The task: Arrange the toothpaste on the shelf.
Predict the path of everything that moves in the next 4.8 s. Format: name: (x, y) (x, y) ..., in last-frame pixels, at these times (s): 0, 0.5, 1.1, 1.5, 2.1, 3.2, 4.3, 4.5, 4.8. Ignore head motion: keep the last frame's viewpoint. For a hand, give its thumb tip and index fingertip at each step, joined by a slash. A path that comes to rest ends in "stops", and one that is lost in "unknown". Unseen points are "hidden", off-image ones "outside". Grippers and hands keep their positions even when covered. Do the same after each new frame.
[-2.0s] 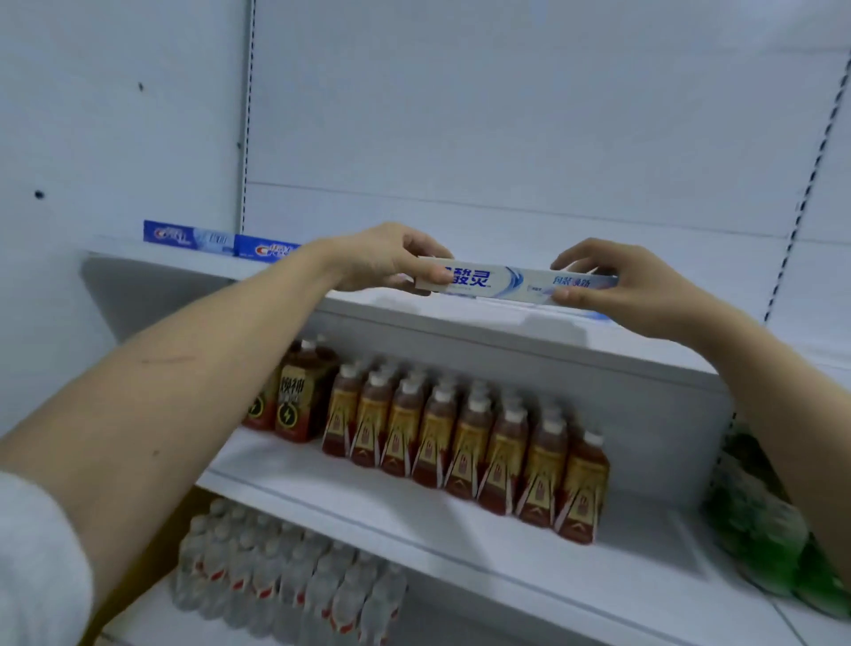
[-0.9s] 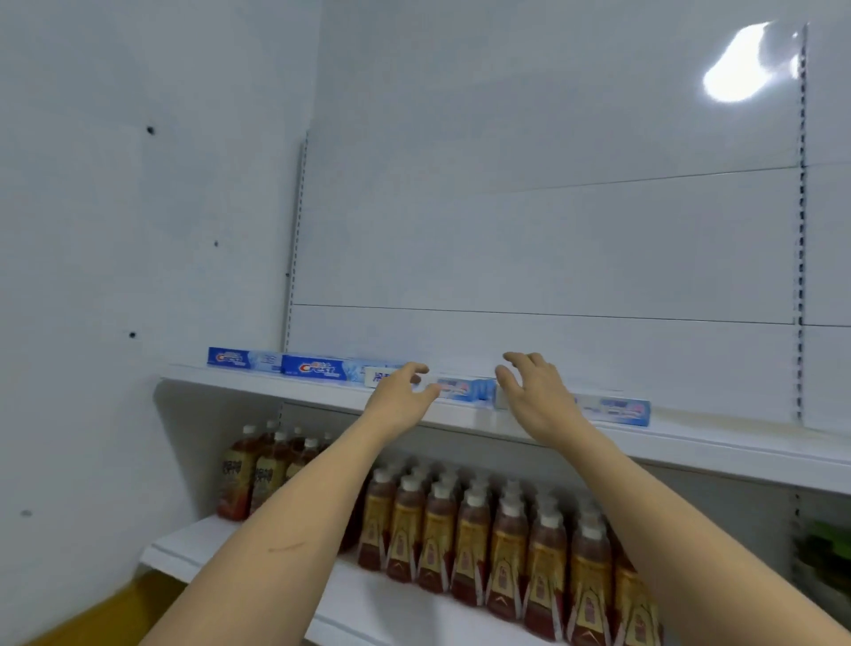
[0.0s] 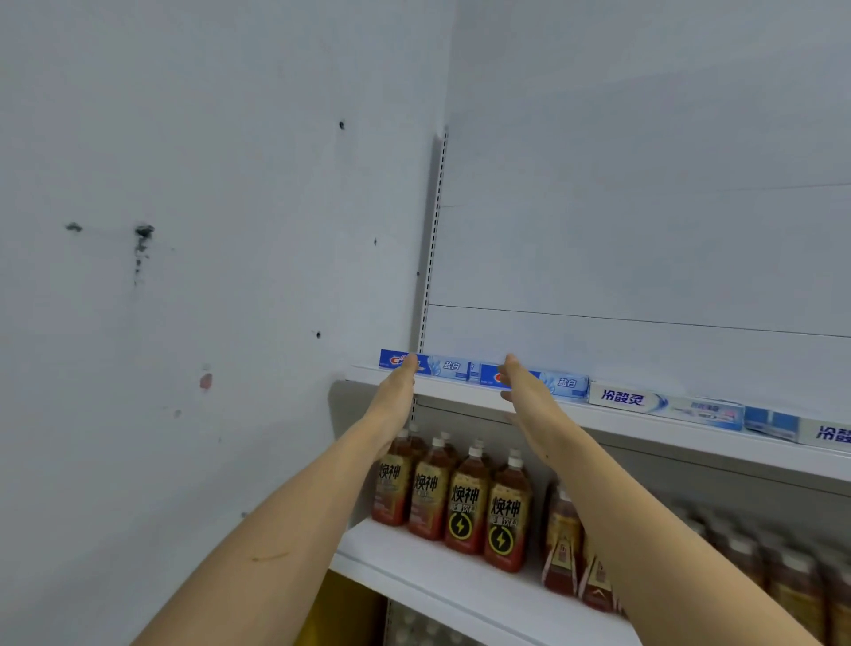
blue Crest toothpaste box: (425, 364) (425, 364) (428, 365) (445, 366) (454, 369) (455, 371) (460, 373) stops
left hand: (412, 354)/(422, 366) (391, 329)/(394, 340) (425, 370)/(426, 339) (425, 370)/(435, 355) (438, 329)/(422, 347) (442, 333)/(428, 356) (446, 335)/(432, 353) (456, 322)/(446, 329) (499, 340)/(513, 341)
right hand: (508, 351)/(501, 365) (473, 350)/(478, 347) (446, 368)/(454, 342) (468, 376)/(483, 362) (469, 341)/(493, 349) (485, 355)/(484, 358) (500, 351)/(501, 359) (501, 328)/(501, 333) (535, 338)/(514, 348)

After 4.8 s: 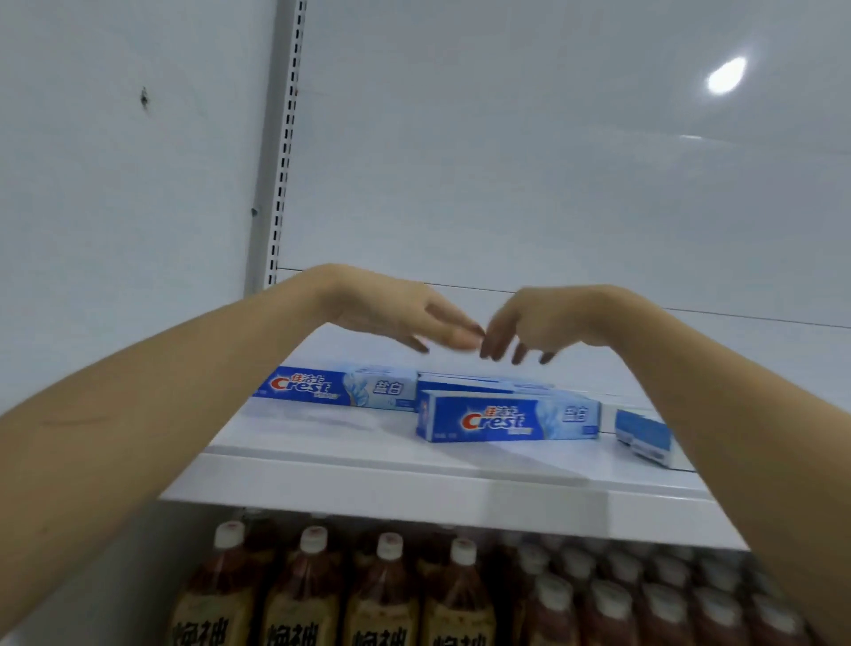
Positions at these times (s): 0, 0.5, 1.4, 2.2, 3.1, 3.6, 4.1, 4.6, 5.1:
blue Crest toothpaste box: (335, 386) (335, 386) (350, 389) (395, 394) stops
blue Crest toothpaste box: (512, 417) (523, 411) (506, 403) (519, 405) (495, 403) (494, 401) (492, 402) (507, 404) (507, 404)
white Lengsuanling toothpaste box: (654, 440) (654, 440) (654, 440) (654, 440) (654, 440) (654, 440) (654, 440) (654, 440) (630, 432)
left hand: (475, 340)/(483, 340) (454, 416)/(476, 367) (385, 405)/(412, 366) (472, 412)/(462, 371) (481, 403)/(461, 370) (478, 405)/(459, 372) (478, 408)/(459, 371) (711, 351)/(664, 350) (818, 465)/(715, 409)
right hand: (528, 333)/(479, 352) (555, 417)/(542, 390) (469, 413)/(456, 375) (525, 371)/(534, 360) (536, 376)/(541, 375) (536, 372)/(539, 368) (526, 350)/(523, 348) (681, 297)/(653, 308) outside/(775, 428)

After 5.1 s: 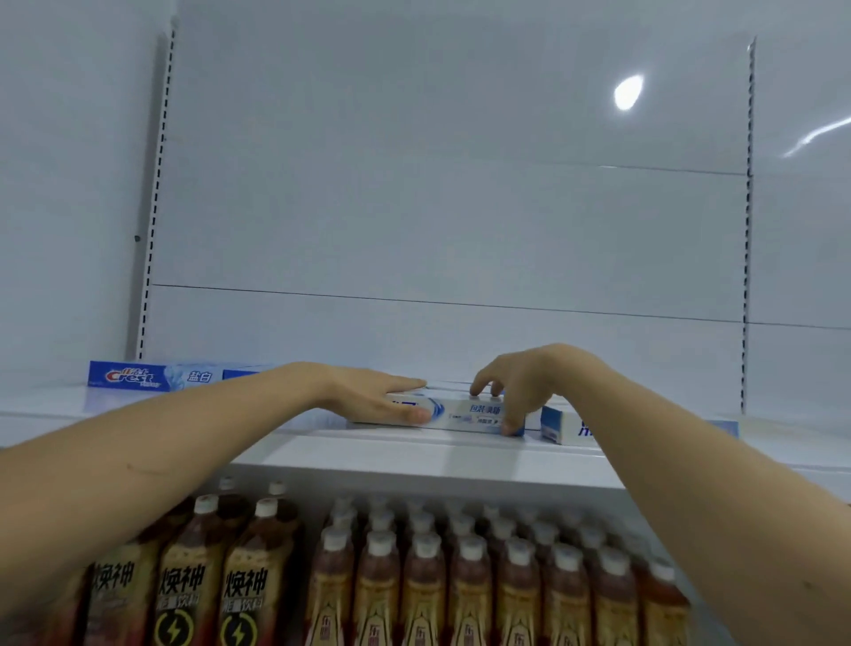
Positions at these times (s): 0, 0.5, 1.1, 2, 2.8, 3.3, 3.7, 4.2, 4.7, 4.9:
white Lengsuanling toothpaste box: (436, 410) (437, 404) (443, 408) (438, 408) (437, 404) (423, 403) (417, 402) (406, 398) (491, 402) (491, 402)
left hand: (433, 414)/(428, 382) (438, 381)/(426, 367) (397, 356)/(359, 370) (389, 343)/(373, 367) (400, 372)/(394, 375) (374, 392)/(390, 385) (367, 392)/(390, 381) (380, 378)/(392, 370) (609, 391)/(591, 367) (631, 442)/(596, 397)
right hand: (501, 433)/(472, 395) (465, 414)/(466, 383) (448, 363)/(463, 364) (458, 364)/(471, 378) (476, 375)/(486, 387) (477, 383)/(484, 393) (474, 368)/(484, 390) (473, 343)/(478, 357) (625, 400)/(625, 374) (668, 440)/(636, 390)

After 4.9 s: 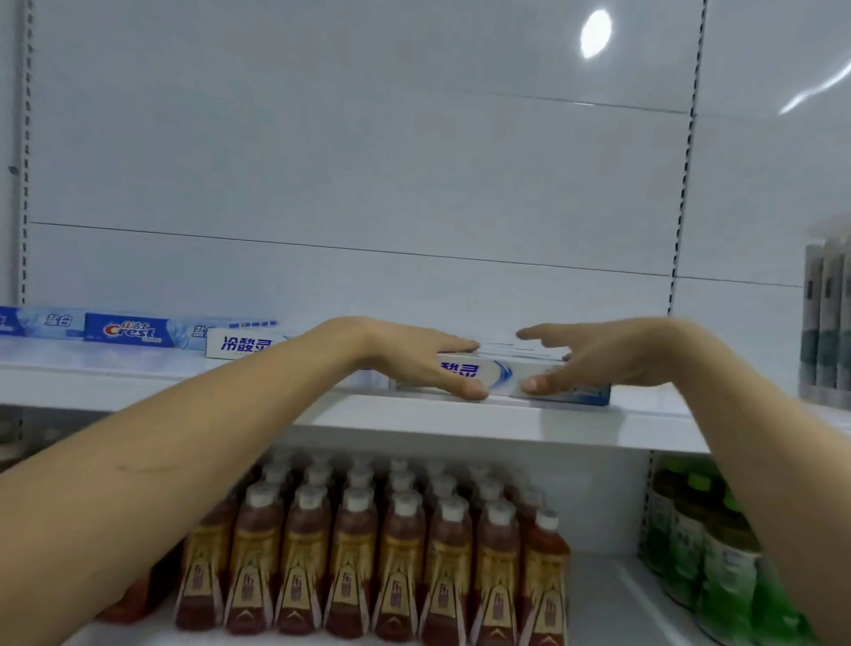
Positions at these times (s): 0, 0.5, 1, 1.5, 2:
white Lengsuanling toothpaste box: (505, 377) (471, 361) (462, 364) stops
left hand: (484, 386)/(476, 343) (465, 357)/(440, 334) (413, 317)/(371, 335) (405, 311)/(360, 344) (401, 316)/(355, 330)
right hand: (519, 384)/(515, 335) (476, 369)/(499, 345) (489, 317)/(505, 344) (501, 300)/(516, 310) (481, 322)/(495, 343)

